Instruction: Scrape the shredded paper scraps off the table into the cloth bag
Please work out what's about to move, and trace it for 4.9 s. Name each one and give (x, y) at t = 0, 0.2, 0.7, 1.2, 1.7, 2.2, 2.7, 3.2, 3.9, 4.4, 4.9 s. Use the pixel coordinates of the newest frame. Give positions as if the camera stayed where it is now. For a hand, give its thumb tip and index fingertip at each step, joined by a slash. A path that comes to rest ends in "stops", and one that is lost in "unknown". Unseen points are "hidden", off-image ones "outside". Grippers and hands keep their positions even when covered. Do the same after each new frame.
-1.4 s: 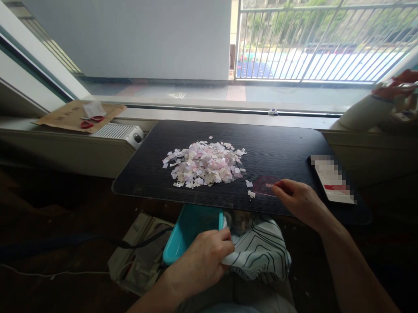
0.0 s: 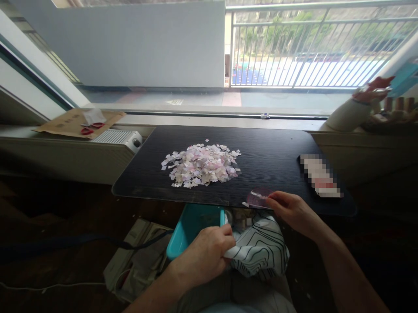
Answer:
translucent pink protractor: (259, 198) (262, 198) (259, 221) (256, 242) (253, 237) (264, 211) (243, 185) (246, 199) (250, 204) (247, 169) (254, 175)
pale cloth bag with black lines: (257, 246) (257, 248) (256, 260) (251, 272) (254, 266) (253, 256) (251, 247) (241, 249) (245, 249) (258, 247) (268, 248)
teal plastic bin: (196, 229) (196, 229) (192, 237) (185, 252) (193, 242) (187, 242) (191, 236) (177, 236) (183, 235) (197, 231) (208, 231)
left hand: (228, 255)/(227, 259) (228, 258)/(228, 264) (220, 276)/(224, 280) (207, 291)/(225, 252) (225, 287)/(223, 279) (225, 296)/(221, 282) (224, 285)/(218, 275) (209, 278)/(204, 276) (220, 277)/(210, 274) (229, 279)/(220, 270) (238, 279)/(231, 269)
right hand: (268, 200)/(269, 208) (269, 202)/(269, 207) (268, 223)/(267, 227) (265, 247)/(262, 253) (263, 240)/(262, 245) (274, 218)/(270, 218) (252, 190)/(251, 193) (254, 201)/(255, 207) (262, 208)/(262, 217) (255, 174)/(254, 178) (261, 179)/(261, 184)

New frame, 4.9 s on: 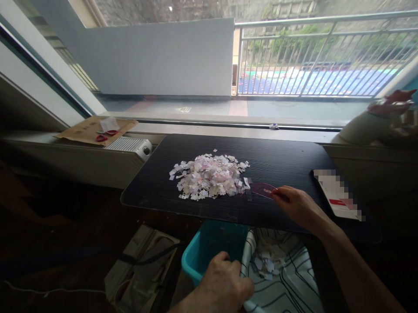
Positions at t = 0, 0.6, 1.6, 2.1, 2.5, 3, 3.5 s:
translucent pink protractor: (264, 190) (258, 220) (260, 182) (247, 223) (251, 227) (267, 215) (258, 216)
pale cloth bag with black lines: (281, 274) (286, 278) (285, 276) (278, 280) (278, 283) (286, 280) (290, 283)
left hand: (248, 308)/(240, 295) outside/(246, 293) (259, 310)/(245, 295) outside/(245, 292) outside/(245, 295) outside/(247, 297) (263, 309)/(250, 293)
right hand: (272, 195)/(271, 200) (271, 223)/(269, 232) (270, 187)/(265, 184) (261, 232)/(255, 235) (263, 232)/(260, 236) (278, 222)/(275, 218) (270, 223)/(266, 222)

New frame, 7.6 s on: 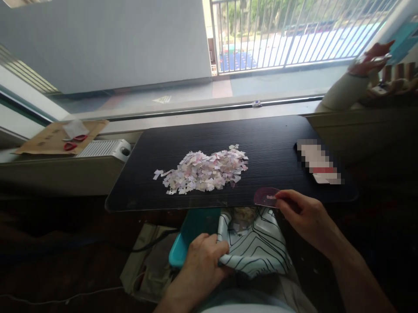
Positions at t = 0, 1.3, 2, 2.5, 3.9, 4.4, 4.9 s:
translucent pink protractor: (267, 197) (236, 192) (236, 190) (232, 188) (250, 173) (258, 178) (260, 186)
pale cloth bag with black lines: (255, 243) (269, 248) (267, 247) (264, 246) (256, 241) stops
teal plastic bin: (195, 233) (208, 229) (207, 230) (205, 230) (195, 231) stops
left hand: (224, 261)/(223, 262) (246, 266)/(239, 257) (245, 265)/(238, 255) (244, 263)/(237, 254) (230, 257)/(225, 256) stops
right hand: (277, 200)/(274, 198) (247, 191)/(243, 188) (245, 191)/(242, 188) (241, 192)/(238, 190) (258, 179)/(255, 174) (268, 183)/(265, 180) (267, 187)/(264, 186)

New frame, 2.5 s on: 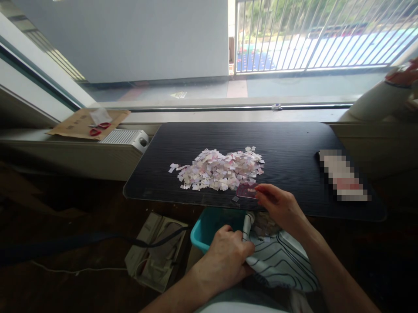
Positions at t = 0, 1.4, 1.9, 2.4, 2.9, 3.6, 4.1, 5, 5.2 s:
translucent pink protractor: (248, 190) (267, 178) (276, 184) (278, 192) (278, 190) (276, 189) (268, 176) (258, 202) (263, 195)
pale cloth bag with black lines: (276, 254) (267, 248) (267, 247) (267, 248) (268, 247) (274, 249) (283, 254) (289, 259) (290, 258)
teal plastic bin: (216, 229) (206, 228) (206, 228) (206, 227) (205, 227) (210, 228) (217, 229) (221, 229) (221, 229)
left hand: (253, 268)/(246, 258) (239, 259)/(235, 258) (239, 259)/(235, 258) (238, 259)/(235, 258) (237, 258)/(235, 259) (246, 263)/(241, 260) (255, 272)/(248, 264) (262, 275)/(253, 263) (264, 275)/(254, 263)
right hand: (257, 196)/(253, 193) (276, 184)/(272, 179) (287, 190)/(283, 187) (286, 195)/(282, 192) (289, 198)/(285, 195) (286, 195)/(282, 191) (277, 184)/(274, 179) (271, 204)/(267, 198) (273, 203)/(270, 197)

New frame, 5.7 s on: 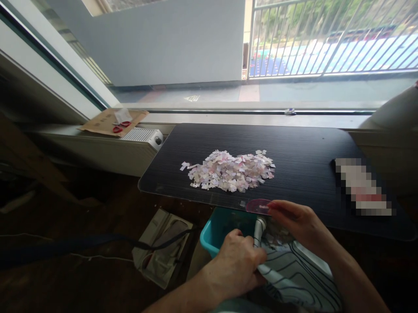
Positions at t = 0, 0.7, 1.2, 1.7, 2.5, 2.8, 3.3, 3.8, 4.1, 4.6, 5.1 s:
translucent pink protractor: (259, 207) (254, 205) (254, 208) (248, 182) (245, 193) (253, 192) (256, 192) (261, 193) (257, 192) (274, 190) (281, 204)
pale cloth bag with black lines: (295, 265) (289, 263) (286, 259) (282, 253) (275, 254) (276, 255) (272, 254) (267, 253) (267, 252) (268, 250) (268, 248)
teal plastic bin: (226, 230) (222, 230) (221, 230) (217, 229) (211, 228) (211, 228) (208, 228) (205, 228) (205, 227) (207, 227) (209, 224)
left hand: (266, 279)/(258, 265) (264, 275)/(254, 263) (263, 273)/(252, 262) (258, 270)/(247, 260) (248, 267)/(241, 256) (249, 268)/(242, 258) (245, 267)/(239, 259) (239, 260)/(235, 258) (239, 260)/(235, 258) (239, 258)/(236, 259) (236, 253)/(237, 256)
right hand: (271, 210)/(267, 206) (266, 210)/(262, 205) (268, 210)/(264, 207) (254, 186)/(251, 182) (254, 195)/(249, 194) (261, 194)/(257, 192) (266, 197)/(262, 195) (274, 196)/(270, 195) (272, 197)/(266, 195) (285, 194)/(280, 192) (297, 210)/(289, 208)

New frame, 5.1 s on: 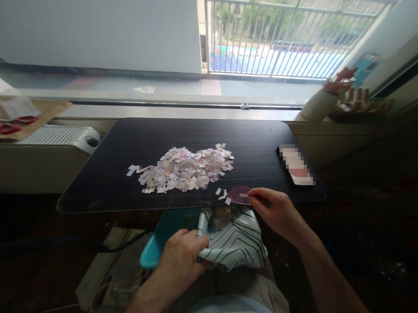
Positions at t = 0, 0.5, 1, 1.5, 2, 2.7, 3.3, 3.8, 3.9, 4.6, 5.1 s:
translucent pink protractor: (239, 195) (228, 186) (238, 198) (238, 197) (222, 185) (211, 188) (203, 201) (222, 184) (233, 168) (234, 170) (238, 177)
pale cloth bag with black lines: (233, 238) (236, 241) (236, 241) (236, 242) (236, 244) (241, 244) (242, 245) (238, 242) (235, 242) (230, 239) (226, 242)
teal plastic bin: (170, 233) (171, 235) (171, 235) (171, 236) (169, 237) (175, 235) (177, 234) (173, 236) (170, 237) (169, 246) (162, 255)
left hand: (202, 254)/(203, 257) (207, 258)/(205, 259) (209, 258)/(204, 259) (211, 258)/(204, 259) (213, 263)/(205, 260) (217, 264)/(209, 255) (219, 263)/(213, 254) (214, 260)/(206, 257) (211, 260)/(203, 260) (200, 272)/(199, 269) (196, 277)/(198, 275)
right hand: (252, 197)/(246, 197) (243, 191)/(238, 190) (248, 200)/(245, 199) (249, 202)/(245, 201) (232, 190)/(230, 187) (218, 192)/(215, 190) (215, 199)/(212, 199) (231, 187)/(229, 186) (239, 173)/(238, 171) (242, 174)/(240, 171) (246, 179)/(243, 178)

